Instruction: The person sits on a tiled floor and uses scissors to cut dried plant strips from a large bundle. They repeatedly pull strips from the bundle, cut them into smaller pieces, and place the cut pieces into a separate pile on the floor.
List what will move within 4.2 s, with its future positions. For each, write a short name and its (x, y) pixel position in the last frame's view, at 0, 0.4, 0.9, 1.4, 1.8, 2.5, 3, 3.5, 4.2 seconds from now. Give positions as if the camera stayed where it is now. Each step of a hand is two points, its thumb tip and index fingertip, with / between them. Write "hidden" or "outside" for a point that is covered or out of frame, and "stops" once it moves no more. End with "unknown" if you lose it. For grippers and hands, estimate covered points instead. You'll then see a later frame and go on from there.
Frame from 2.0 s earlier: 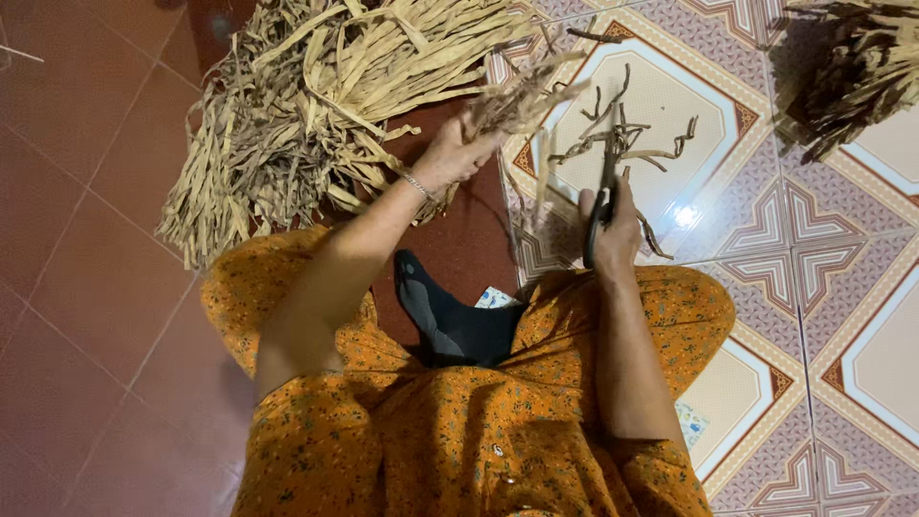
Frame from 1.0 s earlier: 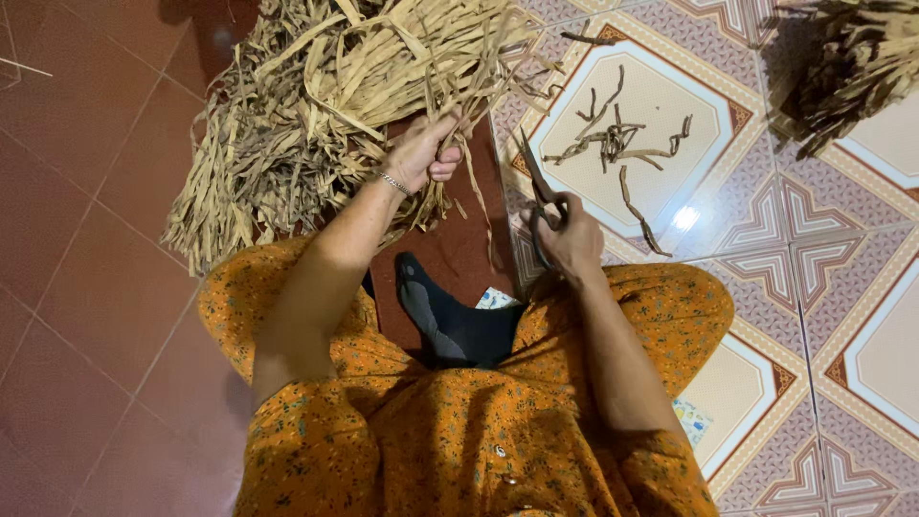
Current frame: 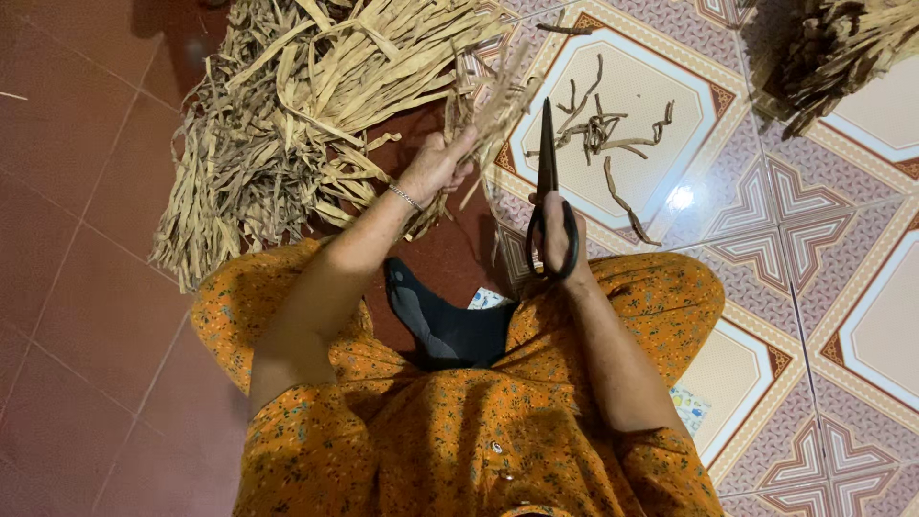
black-handled scissors: (549, 194) (523, 193) (525, 219) stops
bunch of dried plant strips: (465, 141) (449, 103) (585, 141) outside (900, 376) (875, 347) stops
bunch of dried plant strips: hidden hidden hidden hidden hidden hidden hidden (383, 93) (500, 156)
long brown strip offcut: (625, 204) (625, 204) (625, 204) (625, 204) (599, 216) hidden hidden hidden hidden
left hand: (472, 129)/(464, 162) (481, 120)/(464, 113) (646, 147)/(631, 139) (603, 157)/(613, 118) (600, 252)/(608, 247) (574, 189)/(578, 180) (439, 117)/(424, 76) (385, 112)/(373, 78) (489, 186)/(502, 136)
right hand: (548, 193)/(528, 206) (527, 217)/(538, 182) (535, 157)/(543, 130) outside outside/(898, 369) (725, 339)/(714, 338) (694, 238)/(705, 223) (559, 153)/(551, 152) (523, 151)/(501, 154)

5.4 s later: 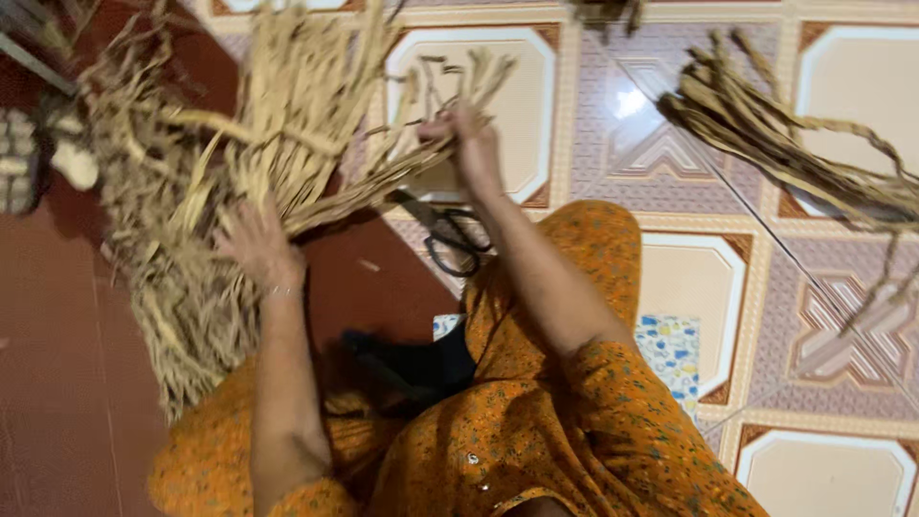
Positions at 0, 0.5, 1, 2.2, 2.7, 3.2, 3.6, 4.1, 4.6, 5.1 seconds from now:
bunch of dried plant strips: (381, 184) (455, 160) hidden (443, 223) (462, 175) (561, 193) (463, 199) (408, 196) (480, 121) (601, 75)
left hand: (288, 248)/(267, 193) (254, 247)/(247, 189) (254, 244)/(237, 197) (399, 170)/(396, 169) (243, 262)/(250, 207) (291, 159)/(276, 146) (355, 122)/(352, 124) (374, 180)/(357, 149) (253, 249)/(258, 191) (334, 181)/(330, 195)
right hand: (464, 101)/(438, 117) (625, 41)/(614, 68) unknown

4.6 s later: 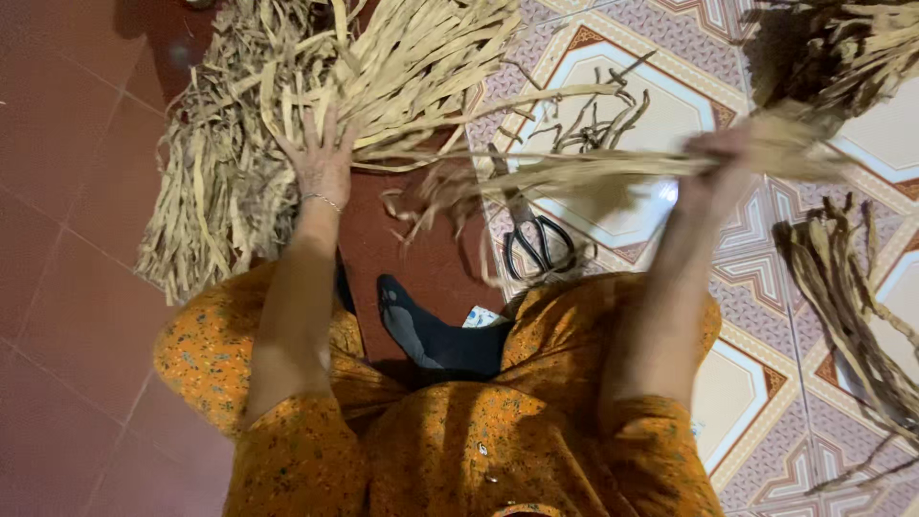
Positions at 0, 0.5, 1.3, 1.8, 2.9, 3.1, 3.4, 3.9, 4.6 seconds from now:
bunch of dried plant strips: (603, 169) (733, 192) (667, 274) (525, 209) (526, 220) (527, 220) (526, 219) (518, 199) (523, 211)
left hand: (323, 164)/(359, 113) (456, 152)/(441, 161) (601, 129)/(617, 140) (608, 9)/(608, 38) (595, 214)/(572, 231) (601, 217)/(586, 225) (590, 218)/(579, 214) (583, 207)/(574, 186) (586, 216)/(578, 200)
right hand: (756, 117)/(737, 131) outside/(916, 188) (823, 403)/(783, 371) (507, 323)/(507, 311) (657, 222)/(665, 229) (648, 214)/(663, 201) (706, 206)/(715, 199) (794, 238)/(856, 226) (654, 178)/(654, 180)

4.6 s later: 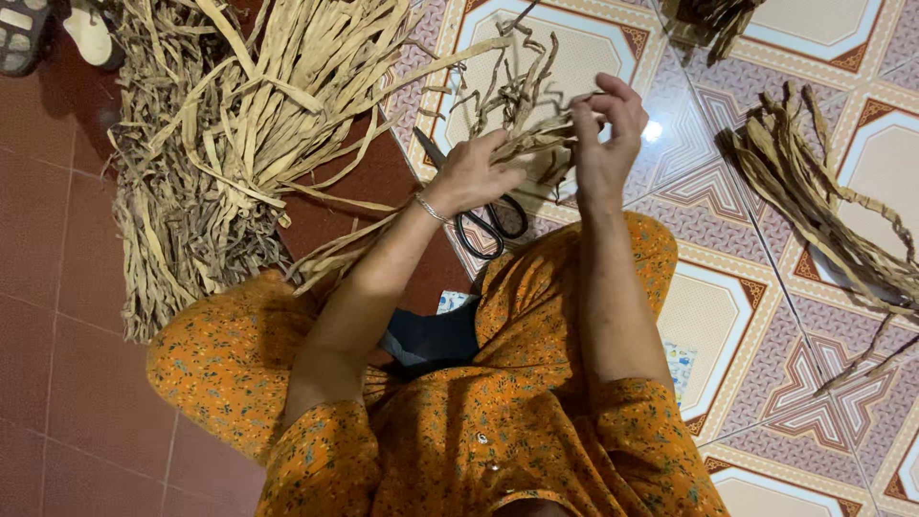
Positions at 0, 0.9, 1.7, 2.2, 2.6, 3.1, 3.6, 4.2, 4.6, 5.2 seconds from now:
black-handled scissors: (471, 204) (465, 194) (498, 174) (543, 140) (556, 142) (555, 139) (565, 149) (522, 160) stops
bunch of dried plant strips: (459, 175) (427, 107) (414, 91) (450, 125) (439, 113) (409, 103) (419, 97) (387, 151) (385, 150) (378, 148)
left hand: (522, 163)/(514, 151) (462, 69)/(464, 82) (431, 42)/(425, 40) (480, 111)/(482, 110) (464, 99)/(464, 95) (445, 98)/(445, 96) (431, 83)/(439, 93) (448, 102)/(442, 94) (450, 113)/(446, 108) (443, 123)/(439, 126)
right hand: (572, 106)/(574, 108) (485, 205)/(489, 186) (518, 184)/(485, 174) (577, 140)/(512, 131) (570, 137)/(533, 140) (550, 152)/(560, 136) (572, 153)/(549, 140) (503, 192)/(538, 147) stops

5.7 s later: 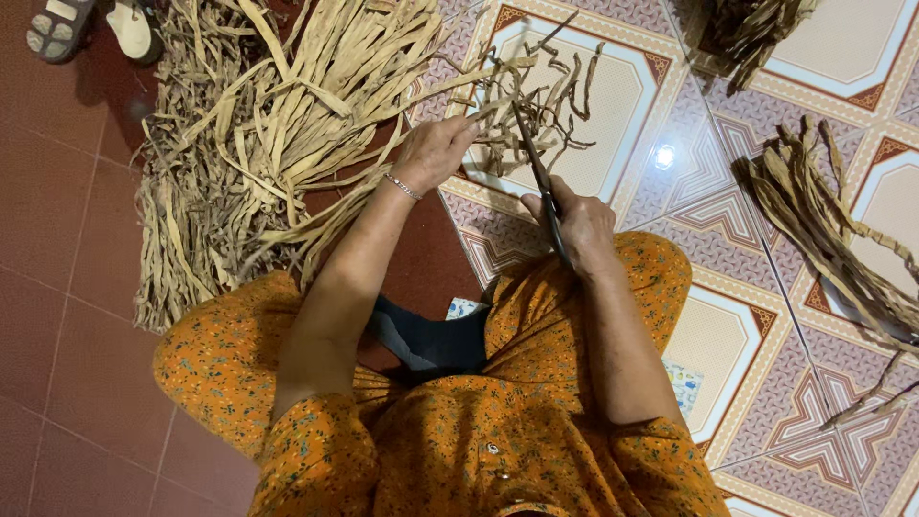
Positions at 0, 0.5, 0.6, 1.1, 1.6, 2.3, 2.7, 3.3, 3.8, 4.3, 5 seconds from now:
black-handled scissors: (543, 181) (554, 171) (553, 173) (545, 178) (551, 178) (550, 182) (544, 179) (550, 177) (534, 191) (539, 175) (509, 196)
bunch of dried plant strips: (405, 164) (405, 164) (404, 164) (404, 174) (400, 175) (399, 174) (405, 179) (397, 142) (389, 142) (405, 149) (417, 137)
left hand: (471, 129)/(460, 148) (461, 129)/(464, 120) (461, 130)/(464, 122) (464, 135)/(462, 129) (456, 138)/(463, 117) (452, 135)/(454, 126) (461, 145)/(467, 133) (436, 124)/(441, 122) (422, 127)/(427, 121) (438, 136)/(437, 134) (435, 103)/(442, 110)
right hand: (525, 203)/(545, 184) (533, 205)/(566, 165) (531, 207)/(565, 164) (527, 213)/(560, 167) (536, 216)/(565, 170) (542, 221)/(562, 176) (530, 209)/(556, 173) (578, 176)/(537, 179) (575, 193)/(528, 210) (546, 178)/(524, 187) (532, 194)/(490, 195)

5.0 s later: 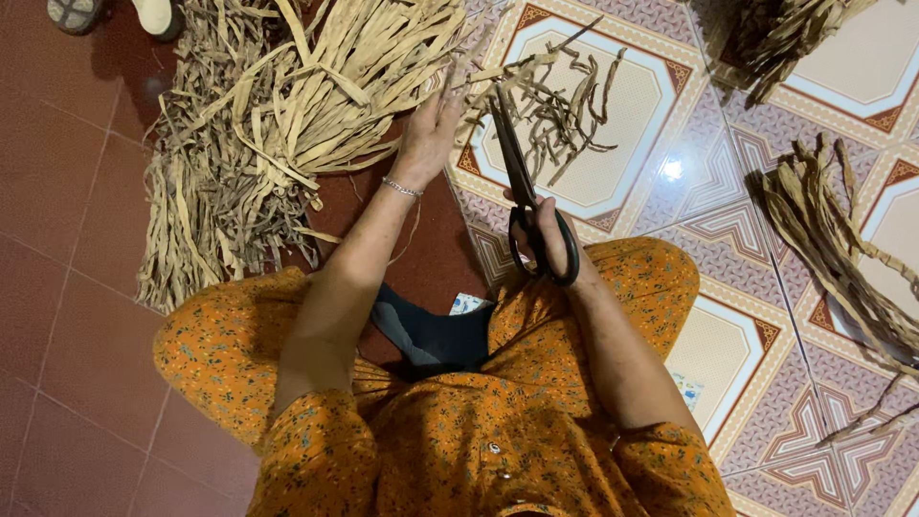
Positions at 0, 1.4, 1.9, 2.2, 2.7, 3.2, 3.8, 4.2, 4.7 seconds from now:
black-handled scissors: (526, 197) (549, 171) (519, 176) (509, 189) (507, 198) stops
bunch of dried plant strips: (435, 132) (446, 155) (423, 99) (462, 117) (573, 219) (865, 316) (842, 327) (823, 311) (813, 295)
left hand: (456, 100)/(462, 107) (480, 128)/(479, 132) (455, 87)/(443, 102) (501, 99)/(497, 117) (636, 231)/(651, 143) (505, 184)/(498, 131) (474, 176)/(471, 138) (382, 108)/(378, 98) (422, 122)/(418, 124)
right hand: (550, 197)/(506, 195) (555, 168)/(531, 178) (510, 193)/(535, 169) (507, 207)/(517, 193) (539, 206)/(552, 178) (904, 343)/(877, 341) (900, 359)/(878, 359) (858, 323)/(844, 339) (633, 192)/(627, 204)

